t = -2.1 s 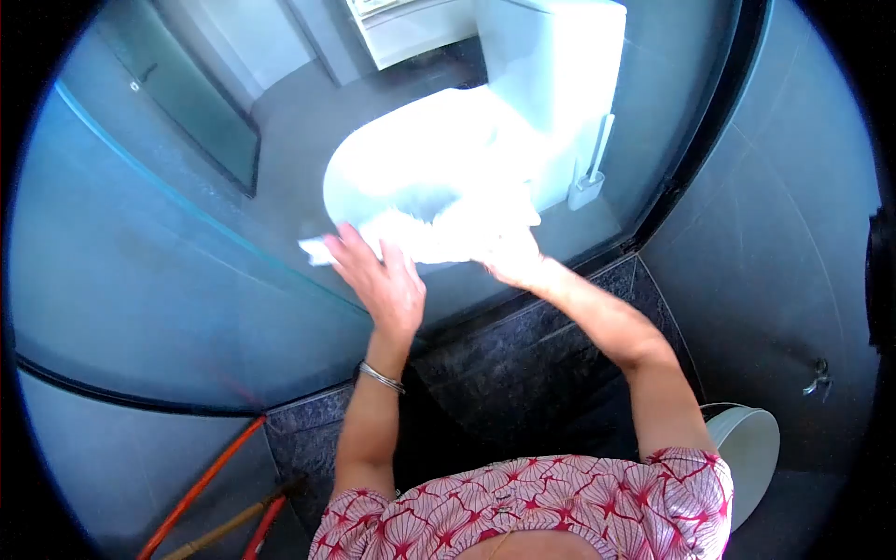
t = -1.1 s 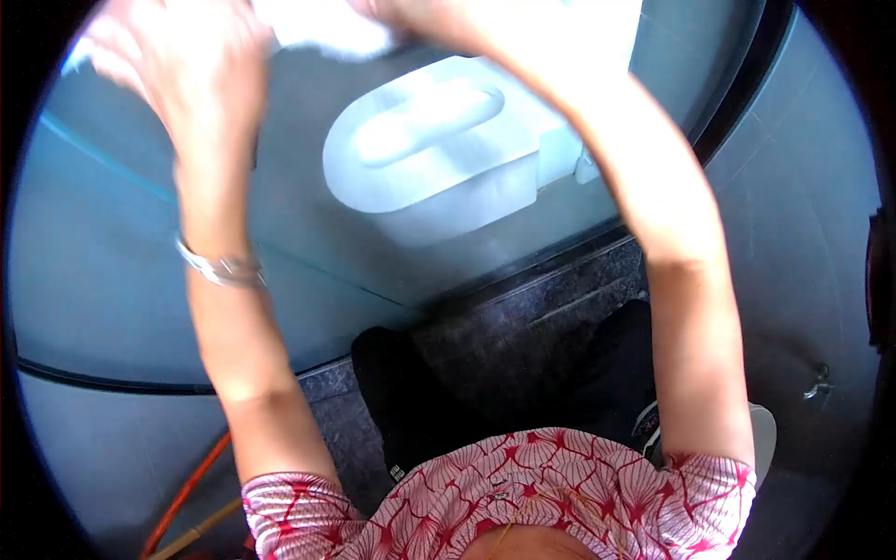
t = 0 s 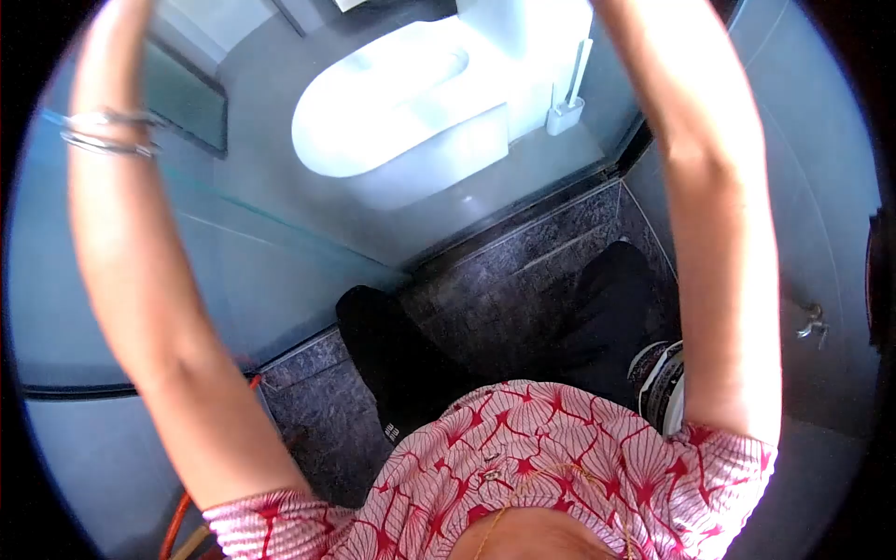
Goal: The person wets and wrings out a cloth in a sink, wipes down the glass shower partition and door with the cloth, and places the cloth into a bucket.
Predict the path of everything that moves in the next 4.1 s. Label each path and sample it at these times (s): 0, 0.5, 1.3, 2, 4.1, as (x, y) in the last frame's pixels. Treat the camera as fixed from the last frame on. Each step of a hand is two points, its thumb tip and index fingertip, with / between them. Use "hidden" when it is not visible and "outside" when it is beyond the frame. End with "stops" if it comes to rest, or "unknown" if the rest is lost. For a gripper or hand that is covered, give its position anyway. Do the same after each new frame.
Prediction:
white cloth: (331, 157) (245, 126) (418, 69) hidden (628, 74)
right hand: (437, 41)/outside (376, 100)/(352, 50) (381, 126)/(359, 60) unknown

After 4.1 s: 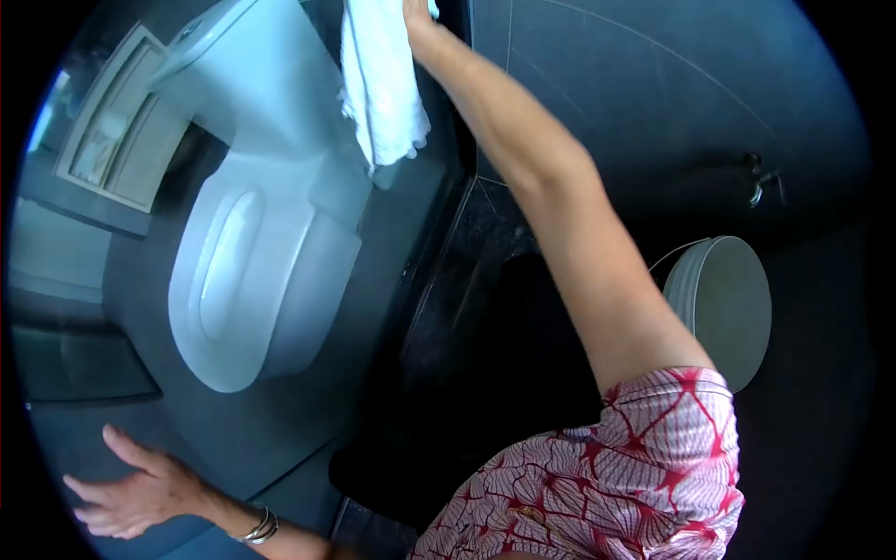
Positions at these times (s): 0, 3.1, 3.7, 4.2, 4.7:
white cloth: (382, 84) hidden (400, 293) (360, 357) (330, 364)

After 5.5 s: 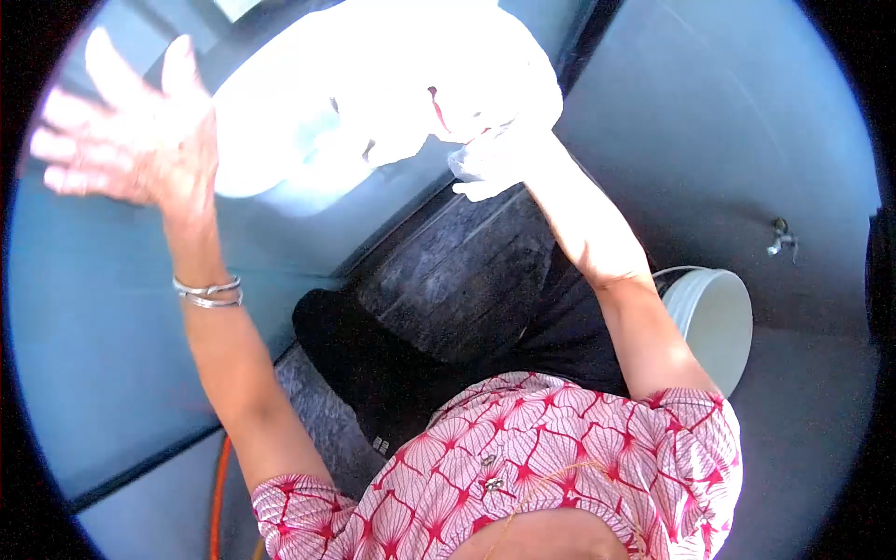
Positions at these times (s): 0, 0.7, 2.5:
white cloth: (462, 91) (694, 180) (732, 294)
left hand: (193, 40)/(122, 26) (168, 16)/(94, 57) (284, 20)/outside
right hand: (463, 94)/(466, 84) (717, 259)/(717, 252) (781, 275)/(778, 270)

